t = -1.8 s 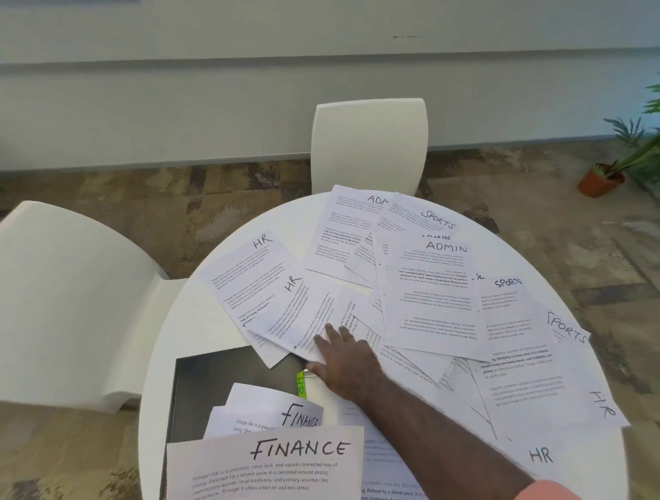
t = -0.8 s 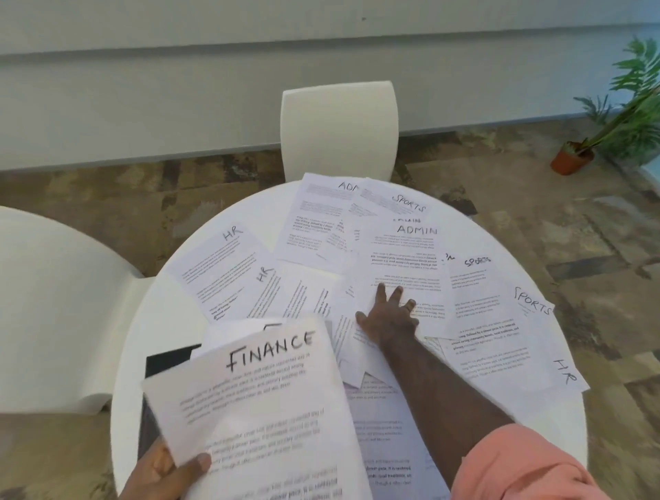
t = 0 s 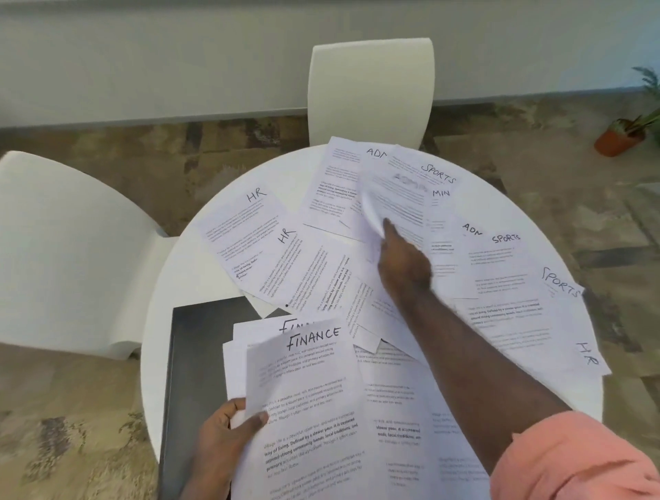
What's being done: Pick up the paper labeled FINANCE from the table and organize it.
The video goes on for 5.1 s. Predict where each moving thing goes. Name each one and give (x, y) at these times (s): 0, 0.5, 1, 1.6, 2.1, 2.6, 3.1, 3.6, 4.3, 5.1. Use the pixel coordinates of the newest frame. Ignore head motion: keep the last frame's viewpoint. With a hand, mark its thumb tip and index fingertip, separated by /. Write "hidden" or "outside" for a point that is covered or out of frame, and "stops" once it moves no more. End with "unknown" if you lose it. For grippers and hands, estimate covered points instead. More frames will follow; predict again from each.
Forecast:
stack of FINANCE papers: (304, 418) (310, 419) hidden hidden hidden hidden hidden hidden (286, 470) (297, 478)
ADMIN paper: (395, 211) (313, 240) (345, 243) (345, 243) (345, 243) (345, 243) (345, 243) (345, 243) hidden hidden
ADMIN paper: (443, 242) (443, 242) (443, 242) hidden hidden (300, 251) stops
SPORTS paper: (510, 304) (510, 304) (510, 304) (510, 304) (510, 304) (510, 304) (510, 304) (510, 304) (515, 312) (419, 218)
left hand: (266, 422)/(259, 412) (271, 431)/(268, 425) unknown
right hand: (389, 240)/(392, 217) (286, 293)/(289, 270) unknown

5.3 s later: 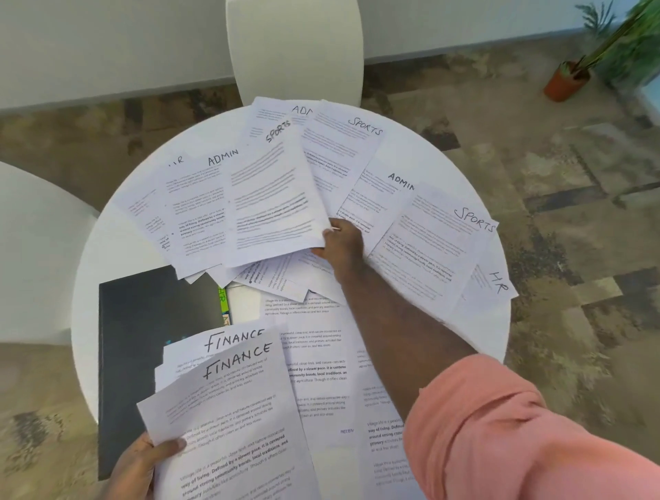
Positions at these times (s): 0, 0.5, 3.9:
SPORTS paper: (270, 196) (244, 220) (244, 220)
right hand: (325, 238)/(321, 228) (325, 308)/(332, 260) unknown

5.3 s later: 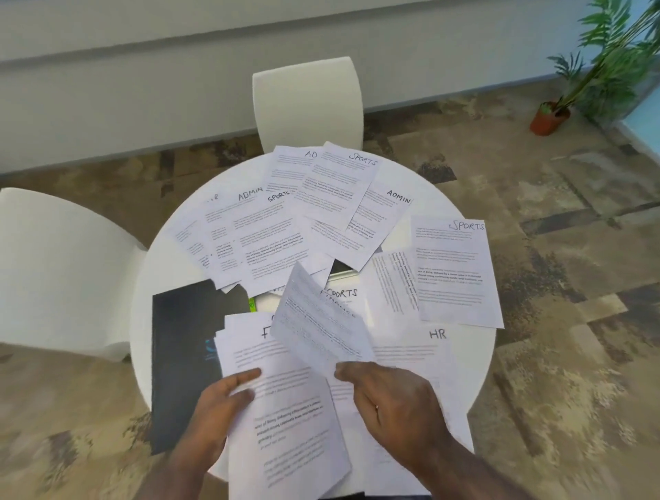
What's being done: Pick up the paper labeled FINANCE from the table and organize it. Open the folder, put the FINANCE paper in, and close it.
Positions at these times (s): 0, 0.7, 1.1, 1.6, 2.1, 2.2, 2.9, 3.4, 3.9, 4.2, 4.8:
stack of FINANCE papers: (284, 410) (251, 393) (258, 354) (289, 321) (313, 317) (318, 316) (313, 330) (312, 326) (318, 330) (355, 311) (371, 320)
black folder with colored tabs: (191, 350) (191, 350) (191, 350) (191, 350) (191, 350) (191, 350) (191, 350) (191, 350) (191, 350) (209, 357) (202, 383)
single FINANCE paper: (320, 325) (254, 381) (258, 354) (293, 318) (313, 317) (318, 316) (313, 330) (312, 326) (318, 330) (355, 311) (371, 320)
left hand: (251, 397)/(262, 380) (216, 379)/(228, 358) (205, 361)/(228, 325) (244, 329)/(232, 274) (277, 326)/(273, 290) (283, 329)/(278, 295) (281, 338)/(277, 313) (285, 340)/(281, 316) (251, 330)/(257, 305) (181, 404)/(154, 416) (150, 465)/(148, 449)
right hand: (361, 379)/(341, 371) (286, 426)/(301, 366) (310, 350)/(298, 318) (330, 338)/(330, 317) (346, 323)/(355, 301) (348, 326)/(359, 305) (345, 338)/(350, 312) (340, 337)/(345, 316) (348, 321)/(354, 310) (381, 309)/(388, 296) (392, 321)/(398, 310)

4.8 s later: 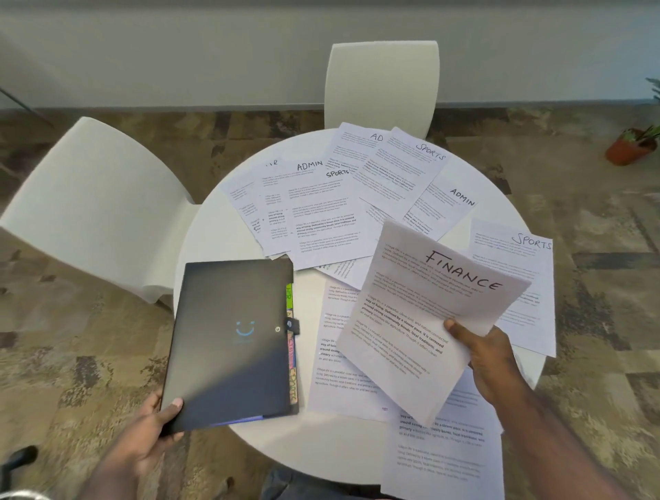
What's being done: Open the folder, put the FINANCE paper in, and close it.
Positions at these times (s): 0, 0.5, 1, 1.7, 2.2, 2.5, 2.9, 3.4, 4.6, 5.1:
stack of FINANCE papers: (421, 316) (419, 316) (429, 316) (427, 323) (423, 323) (426, 325) (427, 326) (415, 323) (388, 331) (371, 348)
black folder with colored tabs: (235, 340) (224, 351) (244, 341) (239, 337) (239, 337) (238, 336) (243, 329) (239, 317) (245, 312) (251, 307)
single FINANCE paper: (421, 316) (419, 316) (429, 316) (427, 323) (423, 323) (426, 325) (427, 326) (415, 323) (388, 331) (371, 348)
left hand: (178, 405)/(178, 389) (172, 423)/(175, 402) (192, 375)/(181, 364) (287, 357)/(263, 334) (289, 358)/(265, 326) (288, 354)/(273, 326) (262, 338)/(275, 328) (284, 332)/(244, 303) (284, 345)/(246, 297) (257, 330)/(256, 289)
right hand: (445, 322)/(453, 312) (443, 320)/(452, 308) (450, 325)/(459, 314) (448, 333)/(457, 318) (444, 331)/(452, 317) (446, 333)/(454, 321) (445, 333)/(454, 321) (434, 328)/(441, 317) (411, 326)/(414, 308) (393, 332)/(392, 315)

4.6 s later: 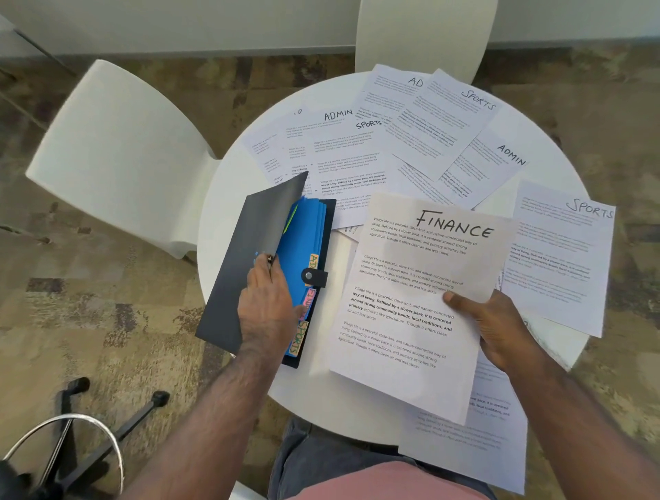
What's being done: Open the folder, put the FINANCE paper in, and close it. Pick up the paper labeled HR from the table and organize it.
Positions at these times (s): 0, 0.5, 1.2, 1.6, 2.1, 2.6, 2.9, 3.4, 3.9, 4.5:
stack of FINANCE papers: (418, 301) (398, 318) (342, 262) (318, 273) (296, 260) (305, 265) hidden hidden hidden hidden
black folder with colored tabs: (268, 273) (274, 269) (266, 264) (262, 261) (271, 262) (265, 264) (270, 265) (282, 274) (307, 279) (307, 279)
single FINANCE paper: (418, 301) (398, 318) (342, 262) (318, 273) (296, 260) (305, 265) hidden hidden hidden hidden
HR paper: (472, 423) (472, 423) (472, 423) (472, 423) (472, 423) (472, 423) (472, 423) (472, 423) (472, 423) (567, 400)
left hand: (307, 308)/(268, 259) (280, 292)/(279, 251) (279, 290)/(286, 246) (277, 285)/(286, 242) (276, 282)/(283, 244) (293, 282)/(292, 241) (314, 293)/(311, 250) (328, 307)/(324, 273) (401, 347)/(414, 312) (412, 368)/(430, 338)
right hand: (444, 298)/(448, 278) (424, 303)/(423, 285) (373, 244)/(378, 229) (330, 251)/(337, 235) (295, 242)/(292, 254) (309, 236)/(311, 251) (343, 259)/(342, 258) (404, 289)/(398, 285) (514, 369)/(547, 367) (516, 413)/(525, 416)

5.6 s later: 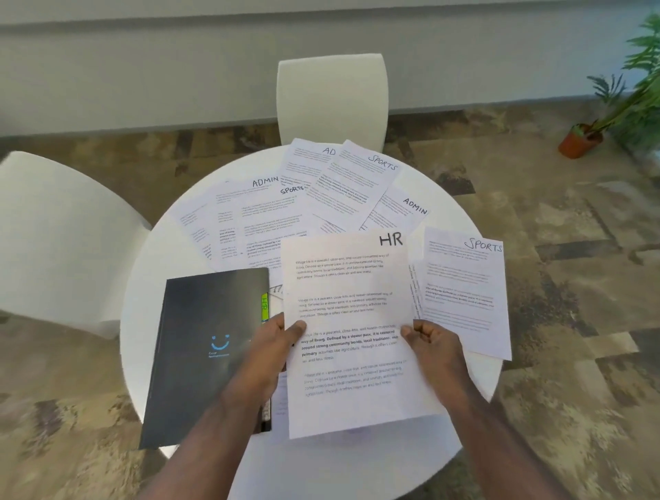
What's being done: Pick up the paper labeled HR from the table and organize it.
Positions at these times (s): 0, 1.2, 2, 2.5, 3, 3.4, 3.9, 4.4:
HR paper: (353, 332) (174, 315) (185, 309) (203, 310) (217, 320) (242, 312) (247, 345) (244, 334)
HR paper: hidden (301, 291) (334, 292) (351, 336) (379, 350) (417, 332) (300, 301) (289, 331)
left hand: (303, 324)/(311, 321) (134, 320)/(140, 321) (146, 311)/(153, 312) (167, 309)/(173, 310) (175, 317)/(181, 317) (200, 313)/(202, 313) (242, 324)/(247, 314) (234, 323)/(253, 326)
right hand: (404, 328)/(400, 326) (315, 282)/(336, 278) (369, 314)/(370, 311) (388, 378)/(387, 378) (424, 398)/(424, 393) (441, 401)/(441, 394) (333, 361)/(334, 351) (315, 379)/(314, 369)

